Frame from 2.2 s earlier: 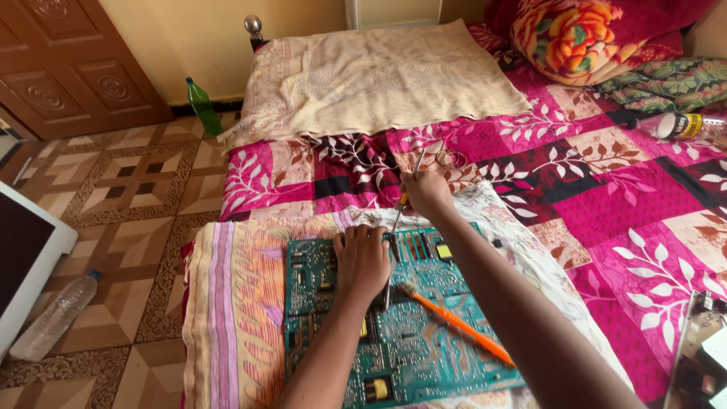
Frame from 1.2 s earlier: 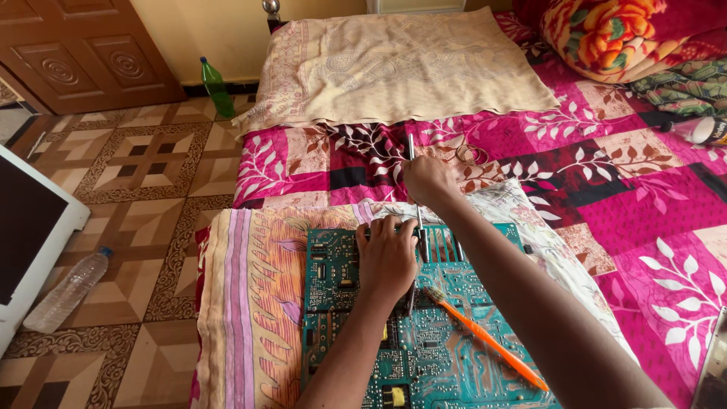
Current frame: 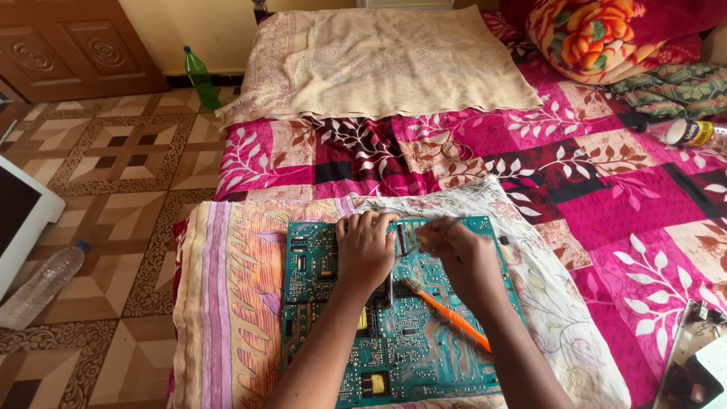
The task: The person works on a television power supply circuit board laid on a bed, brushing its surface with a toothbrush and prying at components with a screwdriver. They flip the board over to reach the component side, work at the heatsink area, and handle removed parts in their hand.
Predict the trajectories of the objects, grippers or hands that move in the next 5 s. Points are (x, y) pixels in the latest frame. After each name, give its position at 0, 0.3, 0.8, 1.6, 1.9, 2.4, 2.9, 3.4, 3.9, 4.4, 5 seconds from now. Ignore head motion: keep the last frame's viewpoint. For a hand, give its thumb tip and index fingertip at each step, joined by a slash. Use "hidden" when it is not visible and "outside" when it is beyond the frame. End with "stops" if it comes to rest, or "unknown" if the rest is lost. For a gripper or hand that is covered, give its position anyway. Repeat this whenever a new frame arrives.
metal screwdriver with yellow band: (437, 240) (443, 254) (441, 279) (440, 247) (401, 289) (429, 226) (415, 249) (408, 238) (438, 179) (423, 199) (413, 215)
left hand: (390, 231)/(391, 217) (388, 232)/(388, 218) (389, 241)/(389, 225) (388, 236)/(389, 221) (389, 243)/(390, 228) (389, 228)/(388, 213) (434, 246)/(444, 246) (381, 249)/(379, 233) (383, 238)/(372, 215) (388, 247)/(379, 225) (387, 250)/(380, 231)
right hand: (436, 235)/(426, 230) (440, 255)/(426, 250) (429, 272)/(418, 263) (433, 253)/(423, 250) (411, 286)/(399, 276) (423, 226)/(421, 224) (401, 273)/(403, 265) (403, 244)/(398, 237) (430, 190)/(429, 180) (412, 204)/(409, 199) (409, 205)/(412, 206)

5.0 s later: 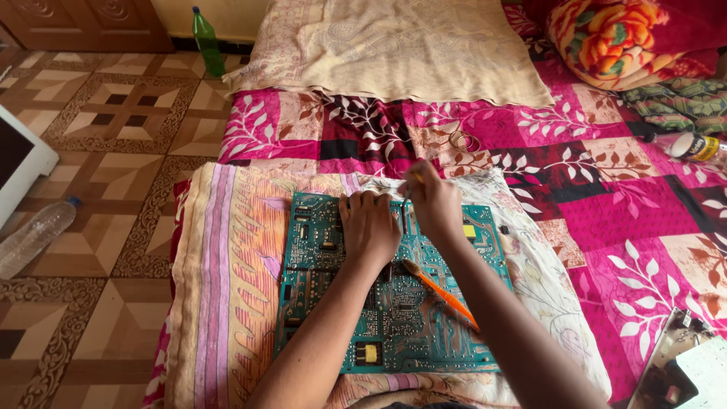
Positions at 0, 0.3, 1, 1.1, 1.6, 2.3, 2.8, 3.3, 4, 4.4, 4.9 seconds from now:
metal screwdriver with yellow band: (416, 181) (425, 171) (423, 188) (425, 188) (452, 191) (472, 220) (450, 216) (450, 207) (466, 207) (461, 230) (448, 215)
left hand: (388, 213)/(382, 195) (392, 221)/(384, 204) (412, 241)/(406, 222) (413, 244)/(406, 223) (418, 260)/(410, 235) (416, 267)/(404, 238) (409, 256)/(393, 243) (411, 252)/(396, 242) (417, 253)/(401, 240) (411, 259)/(394, 245) (407, 257)/(389, 247)
right hand: (413, 170)/(415, 172) (421, 161)/(416, 166) (416, 177)/(408, 185) (417, 178)/(409, 186) (456, 176)/(444, 178) (466, 218)/(460, 217) (445, 216)/(445, 221) (445, 197)/(443, 207) (460, 200)/(454, 208) (458, 225)/(451, 231) (441, 207)/(440, 224)

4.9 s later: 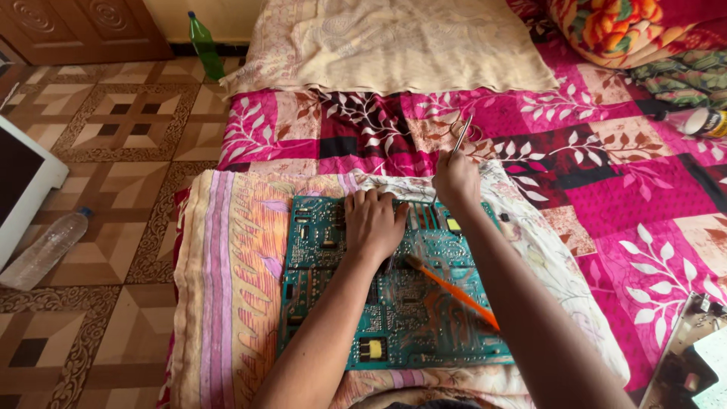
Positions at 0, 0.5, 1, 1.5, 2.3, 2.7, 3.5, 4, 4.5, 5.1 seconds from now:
metal screwdriver with yellow band: (452, 157) (440, 167) (446, 178) (441, 152) (429, 189) (429, 189) (434, 193) (424, 192) (424, 193) (440, 199)
left hand: (406, 204)/(387, 197) (401, 208)/(385, 199) (409, 213)/(395, 196) (410, 207)/(398, 195) (390, 202)/(381, 187) (391, 200)/(381, 188) (389, 197)/(379, 184) stops
right hand: (444, 147)/(444, 169) (430, 181)/(436, 168) (424, 168)/(428, 177) (423, 150)/(428, 160) (421, 193)/(435, 192) (427, 194)/(442, 193) (420, 192)/(441, 193) (419, 199)/(435, 203) (422, 193)/(438, 198) (411, 192)/(438, 206)

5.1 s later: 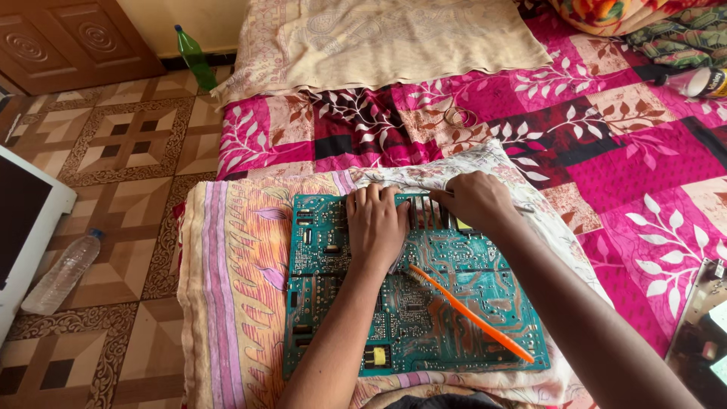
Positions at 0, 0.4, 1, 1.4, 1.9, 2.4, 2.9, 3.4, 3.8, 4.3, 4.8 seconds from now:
metal screwdriver with yellow band: (460, 199) (457, 192) (485, 157) (466, 157) (448, 177) (440, 200) (479, 161) (466, 222) (460, 228) (448, 233) (444, 232)
left hand: (406, 201)/(393, 189) (407, 199)/(391, 187) (454, 218)/(428, 185) (454, 227)/(430, 193) (442, 226)/(426, 200) (434, 225)/(424, 206) (445, 236)/(427, 207) (427, 210)/(417, 222) (429, 227)/(407, 225) (419, 222)/(410, 228) (412, 220)/(395, 230)
right hand: (430, 195)/(458, 205) (445, 185)/(456, 196) (487, 135)/(479, 155) (468, 138)/(464, 155) (442, 152)/(435, 173) (430, 179)/(430, 195) (497, 129)/(485, 140) (466, 207)/(457, 207) (456, 214)/(449, 216) (444, 221)/(439, 221) (441, 220)/(437, 222)

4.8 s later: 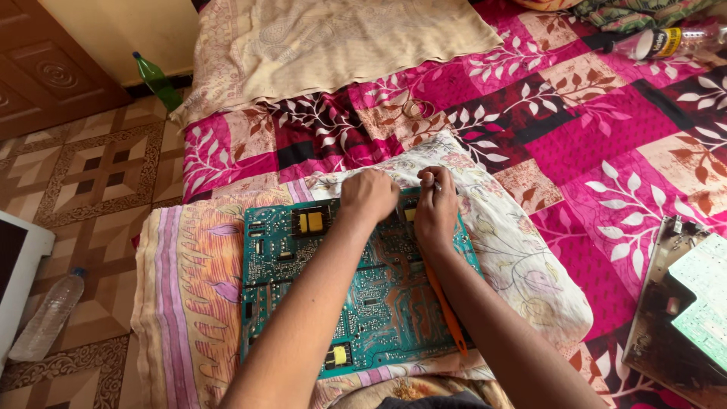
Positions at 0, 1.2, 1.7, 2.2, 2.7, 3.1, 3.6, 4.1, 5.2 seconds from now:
metal screwdriver with yellow band: (435, 186) (443, 186) (421, 166) (398, 178) (392, 178) (415, 175) (436, 176) (423, 173) (383, 176)
left hand: (398, 182)/(381, 198) (395, 184)/(383, 208) (392, 185)/(385, 183) (391, 197)/(388, 201) (385, 197)/(382, 202) (387, 199)/(385, 203) (395, 201)/(384, 204) (395, 213)/(368, 206) (356, 237)/(342, 194)
right hand: (429, 172)/(425, 178) (459, 168)/(447, 168) (428, 137)/(415, 150) (388, 153)/(382, 165) (378, 159)/(375, 171) (428, 137)/(418, 143) (445, 161)/(434, 169) (422, 163)/(415, 170) (375, 170)/(376, 170)

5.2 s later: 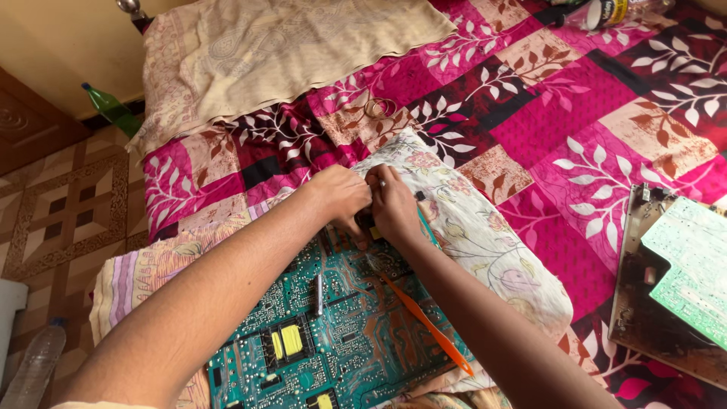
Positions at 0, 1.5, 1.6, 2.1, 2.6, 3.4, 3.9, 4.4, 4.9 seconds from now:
metal screwdriver with yellow band: (381, 183) (379, 178) (381, 175) (385, 170) (388, 173) (395, 177) (387, 184) (380, 196) (352, 181)
black cylindrical capacitor: hidden hidden hidden hidden (366, 215) (372, 220) (361, 213) (321, 279) (330, 290)
left hand: (361, 251)/(339, 207) (356, 233)/(341, 248) (359, 220)/(343, 239) (368, 205)/(345, 219) (368, 225)/(377, 206) (383, 229)/(374, 209) (370, 220)/(358, 212) (324, 289)/(314, 265) (312, 218)/(303, 214)
right hand: (372, 177)/(373, 177) (372, 175)/(372, 174) (372, 170)/(373, 172) (372, 161)/(376, 165) (374, 162)/(376, 165) (380, 171)/(382, 174) (376, 179)/(378, 181) (358, 186)/(361, 190) (333, 187)/(339, 169)

